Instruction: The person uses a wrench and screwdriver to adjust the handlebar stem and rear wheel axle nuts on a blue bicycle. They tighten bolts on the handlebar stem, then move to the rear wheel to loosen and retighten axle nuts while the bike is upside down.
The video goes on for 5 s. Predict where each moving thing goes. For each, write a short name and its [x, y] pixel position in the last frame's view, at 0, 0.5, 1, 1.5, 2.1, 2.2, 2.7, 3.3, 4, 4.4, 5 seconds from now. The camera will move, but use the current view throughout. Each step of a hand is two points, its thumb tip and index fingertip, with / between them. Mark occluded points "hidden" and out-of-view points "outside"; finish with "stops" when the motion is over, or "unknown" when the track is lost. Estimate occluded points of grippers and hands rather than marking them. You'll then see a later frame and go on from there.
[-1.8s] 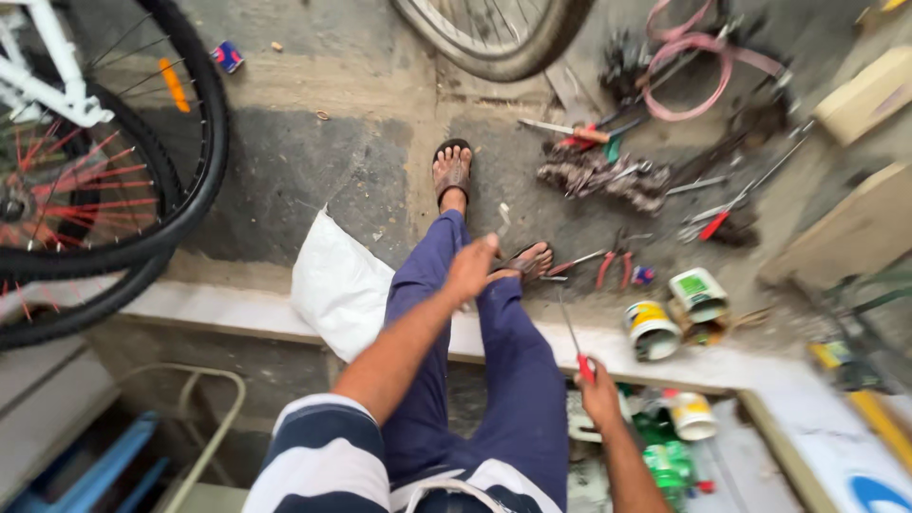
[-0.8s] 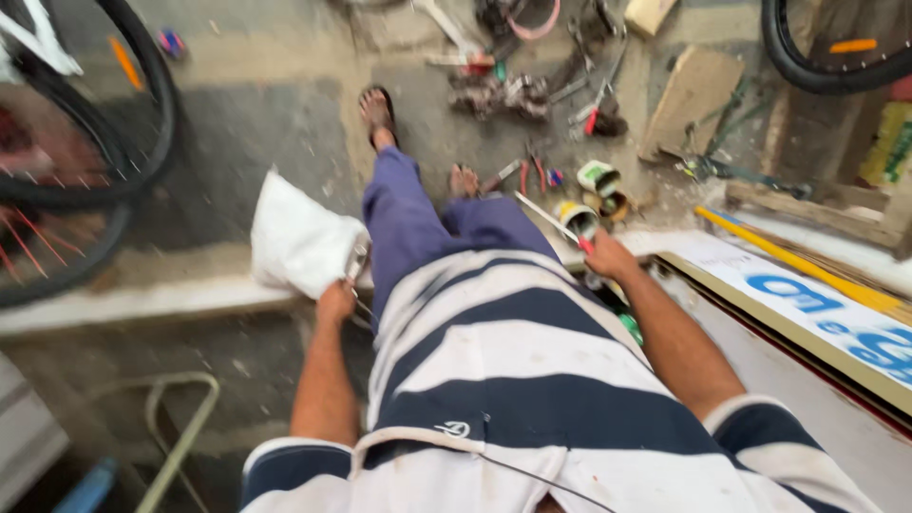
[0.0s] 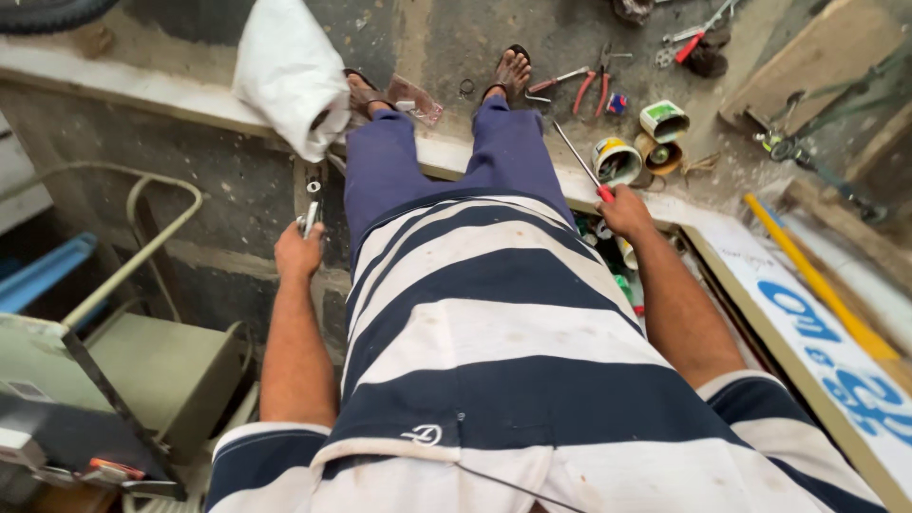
red-handled screwdriver: [587, 170] [576, 174] outside outside outside outside outside outside outside outside outside
long offset ring wrench: [309, 221] [262, 137] outside outside outside outside outside outside outside hidden hidden
short open-ended wrench: [311, 215] [325, 96] outside hidden hidden hidden hidden hidden hidden hidden hidden
left hand: [322, 218]/[306, 216] [292, 136]/[276, 135] outside outside outside outside outside outside outside outside outside
right hand: [590, 201]/[609, 192] [568, 202]/[587, 201] outside [319, 147]/[325, 156] [367, 168]/[380, 179] [393, 180]/[403, 187] [365, 177]/[378, 183] [473, 158]/[485, 159] [478, 63]/[503, 66] outside outside

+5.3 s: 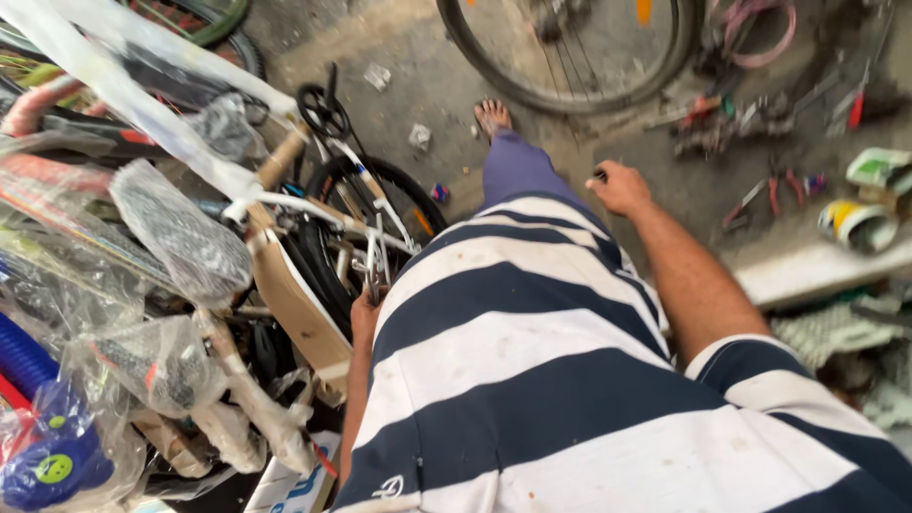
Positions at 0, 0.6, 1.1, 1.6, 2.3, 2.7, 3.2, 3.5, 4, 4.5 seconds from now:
red-handled screwdriver: [372, 264] [288, 118] outside outside hidden hidden outside hidden hidden outside
long offset ring wrench: hidden [276, 124] outside outside outside outside outside hidden outside hidden
left hand: [397, 284]/[389, 278] [295, 125]/[292, 128] outside outside outside outside unknown
right hand: [577, 180]/[590, 167] [549, 65]/[560, 57] outside outside outside outside outside outside outside outside

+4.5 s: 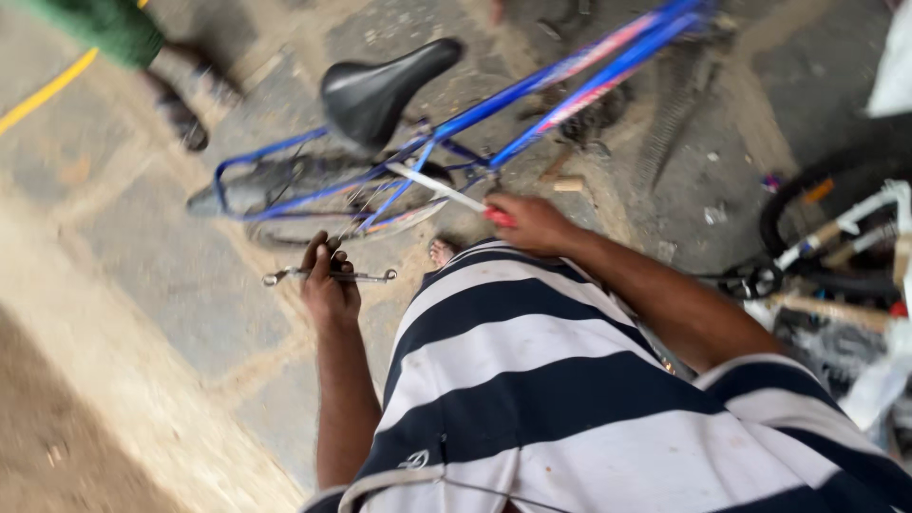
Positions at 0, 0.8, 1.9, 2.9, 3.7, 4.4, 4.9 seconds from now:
red-handled screwdriver: [456, 195] [343, 142] [266, 108] [255, 115] [272, 111] [268, 122] [261, 130]
long offset ring wrench: [329, 275] [323, 256] [325, 202] [322, 206] [325, 205] hidden hidden
left hand: [319, 246]/[322, 231] [296, 222]/[308, 218] [326, 162]/[328, 166] [327, 164]/[328, 170] [325, 164]/[327, 162] [308, 168]/[306, 153] [321, 170]/[322, 158]
right hand: [497, 230]/[485, 201] [385, 132]/[363, 118] [275, 80]/[262, 80] [252, 78]/[247, 82] [265, 77]/[271, 54] [278, 94]/[285, 79] [270, 104]/[262, 88]

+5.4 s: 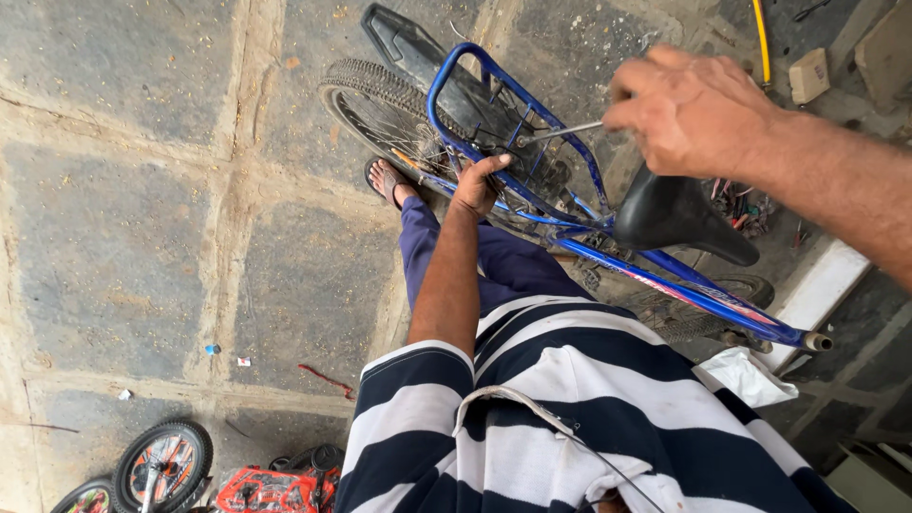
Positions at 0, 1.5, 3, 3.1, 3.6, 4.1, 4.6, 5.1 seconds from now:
red-handled screwdriver: [584, 128] [494, 108] [485, 97] [478, 100] [478, 103] [488, 92] [480, 93] [495, 87]
left hand: [509, 151]/[511, 143] [512, 148]/[517, 123] [506, 152]/[510, 133] [505, 151]/[509, 130] [499, 169]/[491, 164] [499, 185]/[496, 163] [489, 178]/[484, 158] [496, 153]/[484, 149]
right hand: [635, 127]/[608, 121] [515, 137]/[531, 140] [510, 134]/[523, 132] [511, 134]/[519, 131] [515, 134]/[513, 130] [514, 139]/[519, 131] [512, 148]/[526, 142] [510, 145]/[516, 136]

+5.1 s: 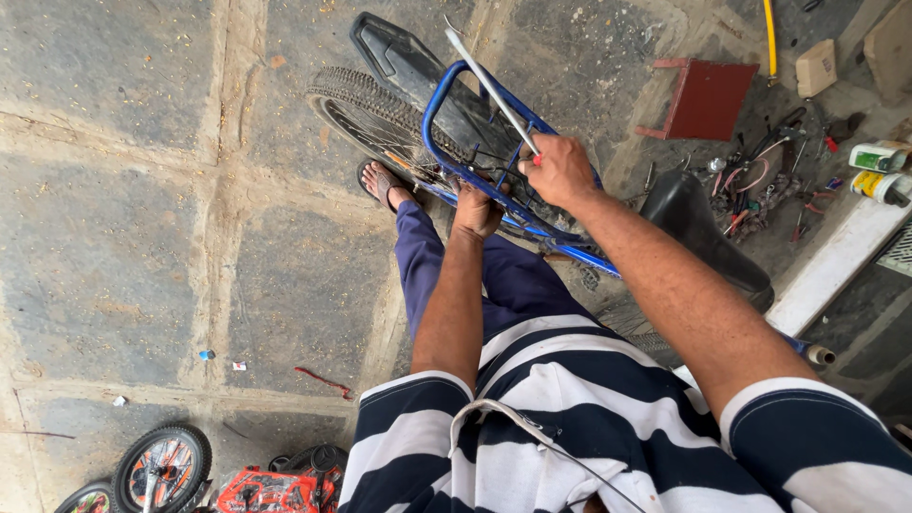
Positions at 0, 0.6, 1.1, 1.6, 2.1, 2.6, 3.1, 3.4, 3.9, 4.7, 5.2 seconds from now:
red-handled screwdriver: [503, 105] [506, 109] [559, 121] [596, 139] [594, 258] [520, 485] [637, 506] [668, 512] [634, 492] [637, 497] outside
long offset ring wrench: [463, 185] [474, 207] [446, 253] [484, 231] [480, 303] [412, 409] [532, 498] [557, 495] [545, 487] [545, 493] [549, 496]
short open-ended wrench: hidden hidden [442, 242] [470, 200] [460, 261] [502, 383] [538, 489] [564, 486] [555, 477] [549, 493] [551, 498]
left hand: [503, 172]/[490, 166] [504, 194]/[500, 189] [467, 229]/[470, 225] [542, 218]/[539, 193] [533, 291]/[529, 267] [454, 421]/[454, 409] [552, 492]/[556, 479] [575, 487]/[579, 477] [560, 483]/[563, 475] [568, 511]/[573, 503] outside
right hand: [518, 164]/[525, 155] [524, 163]/[534, 156] [544, 169]/[544, 156] [553, 229]/[558, 209] [553, 320]/[555, 301] [486, 496]/[502, 482] outside outside outside outside outside

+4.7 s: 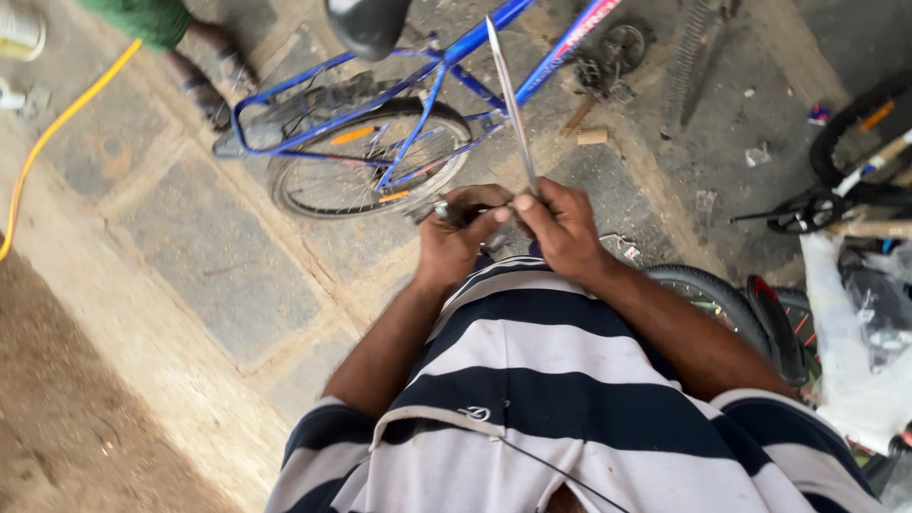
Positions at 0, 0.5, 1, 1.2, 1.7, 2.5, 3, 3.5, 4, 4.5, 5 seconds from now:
red-handled screwdriver: [519, 135] [544, 162] [562, 157] [568, 147] [642, 115] [872, 61] outside outside outside outside outside
long offset ring wrench: [449, 218] [451, 216] [462, 214] [479, 208] [564, 174] [811, 40] outside outside outside outside outside
short open-ended wrench: [453, 215] [457, 216] [469, 213] [483, 206] [568, 174] [810, 31] outside outside outside outside outside
left hand: [504, 214]/[502, 204] [510, 218]/[508, 206] [523, 219]/[520, 203] [536, 211]/[534, 196] [619, 182]/[617, 168] outside outside outside outside outside outside
right hand: [520, 201]/[521, 215] [527, 204]/[522, 212] [542, 211]/[542, 217] [557, 204]/[563, 207] [636, 165]/[635, 178] [839, 97]/[836, 98] outside outside outside outside outside

